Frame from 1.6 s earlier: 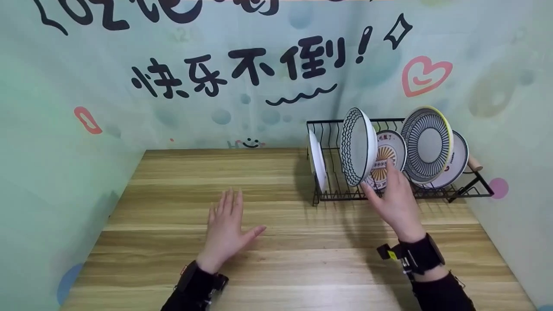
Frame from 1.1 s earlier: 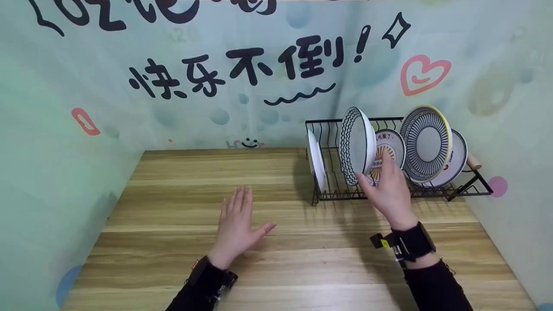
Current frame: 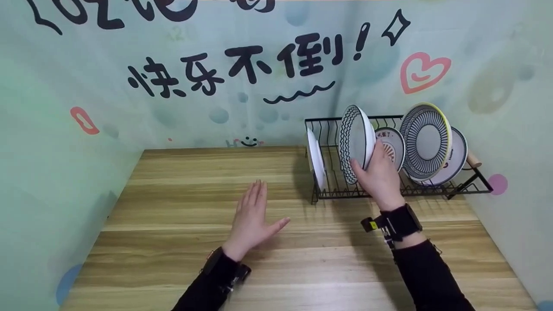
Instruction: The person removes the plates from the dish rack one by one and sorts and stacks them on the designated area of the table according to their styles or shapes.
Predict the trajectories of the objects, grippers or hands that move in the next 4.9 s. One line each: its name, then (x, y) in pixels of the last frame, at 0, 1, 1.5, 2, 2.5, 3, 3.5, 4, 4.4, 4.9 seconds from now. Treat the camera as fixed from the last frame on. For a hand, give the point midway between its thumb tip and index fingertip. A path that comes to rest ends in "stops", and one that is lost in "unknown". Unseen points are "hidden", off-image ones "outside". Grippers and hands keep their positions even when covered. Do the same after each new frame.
white plate with black wavy rim: (356, 144) (356, 144) (356, 145) (357, 145) (358, 146) (361, 145) (370, 145) (373, 141) (374, 139) (370, 141)
left hand: (275, 194) (290, 187) (294, 184) (296, 181) (298, 182) (303, 178) (303, 176) (305, 165) (300, 162) (297, 160)
right hand: (365, 144) (368, 146) (367, 146) (368, 149) (371, 148) (381, 142) (396, 140) (405, 138) (409, 138) (406, 141)

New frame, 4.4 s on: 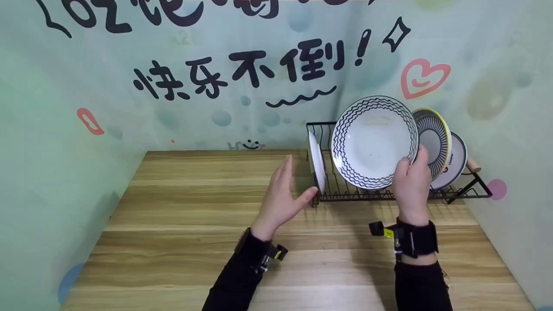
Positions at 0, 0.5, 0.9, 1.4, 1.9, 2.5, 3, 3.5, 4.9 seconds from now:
white plate with black wavy rim: (374, 143) (370, 145) (354, 151) (341, 158) (332, 165) (327, 168) (324, 170) (317, 176) (284, 200)
left hand: (302, 164) (299, 163) (295, 160) (290, 158) (291, 163) (290, 167) (285, 169) (278, 174) (247, 192)
right hand: (409, 142) (406, 145) (391, 148) (376, 155) (370, 155) (366, 156) (359, 157) (351, 162) (358, 176)

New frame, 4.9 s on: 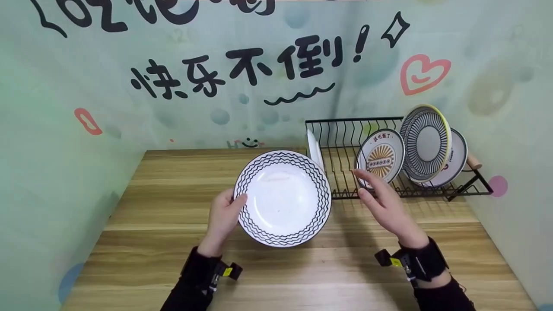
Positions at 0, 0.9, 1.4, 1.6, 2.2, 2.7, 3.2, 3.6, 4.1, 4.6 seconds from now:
white plate with black wavy rim: (283, 199) (252, 192) (241, 190) (236, 190) (218, 186) (201, 185) (191, 185) (186, 185) stops
left hand: (245, 191) (219, 195) (211, 194) (208, 193) (191, 195) (176, 196) (166, 197) (161, 196) stops
right hand: (357, 174) (381, 175) (389, 173) (395, 172) (409, 166) (424, 161) (433, 158) (442, 151) (446, 149) (449, 149)

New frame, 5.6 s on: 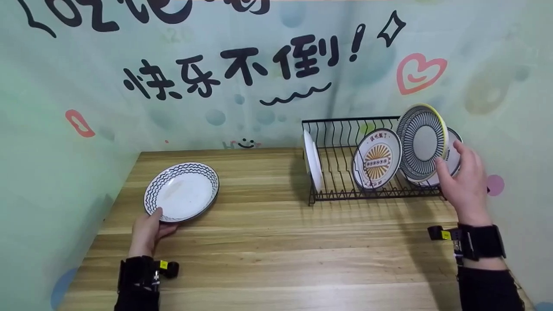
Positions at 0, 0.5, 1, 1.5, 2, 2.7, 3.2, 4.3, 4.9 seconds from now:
left hand: (157, 205) (152, 205) (145, 201) (140, 198) (152, 197) (159, 194) (165, 193) (190, 195) (201, 194)
right hand: (446, 144) (448, 144) (448, 143) (450, 142) (447, 141) (439, 146) (435, 147) (435, 149) (434, 153)

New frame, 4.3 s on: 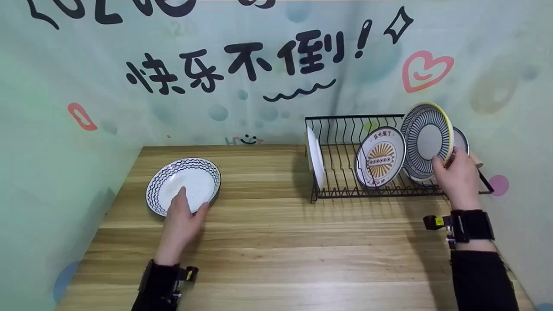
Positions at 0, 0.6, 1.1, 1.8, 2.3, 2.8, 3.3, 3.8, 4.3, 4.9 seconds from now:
yellow-rimmed plate with radial stripes: (428, 141) (428, 141) (428, 141) (428, 141) (428, 141) (428, 141) (432, 143) (438, 146) (444, 141) (464, 128)
left hand: (192, 190) (203, 190) (213, 189) (220, 189) (227, 187) (235, 187) (243, 188) (252, 186) (257, 186) (264, 185)
right hand: (440, 148) (439, 152) (438, 152) (440, 157) (442, 156) (445, 155) (451, 157) (459, 159) (465, 159) (479, 152)

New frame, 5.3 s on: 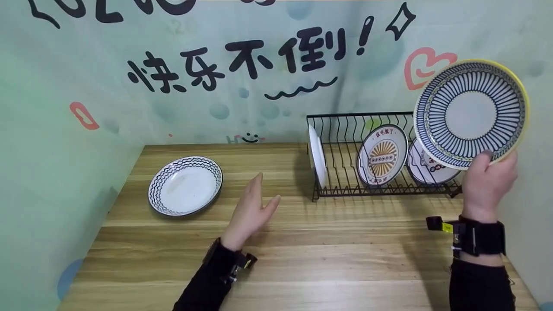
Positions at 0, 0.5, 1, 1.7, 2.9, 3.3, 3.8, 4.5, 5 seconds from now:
yellow-rimmed plate with radial stripes: (471, 115) (455, 110) (425, 118) (391, 131) (338, 156) (330, 163) (324, 168) stops
left hand: (268, 178) (273, 171) (276, 165) (280, 161) (285, 159) (284, 158) (281, 159) (282, 165) (281, 169)
right hand: (492, 136) (477, 130) (449, 136) (418, 146) (369, 161) (363, 164) stops

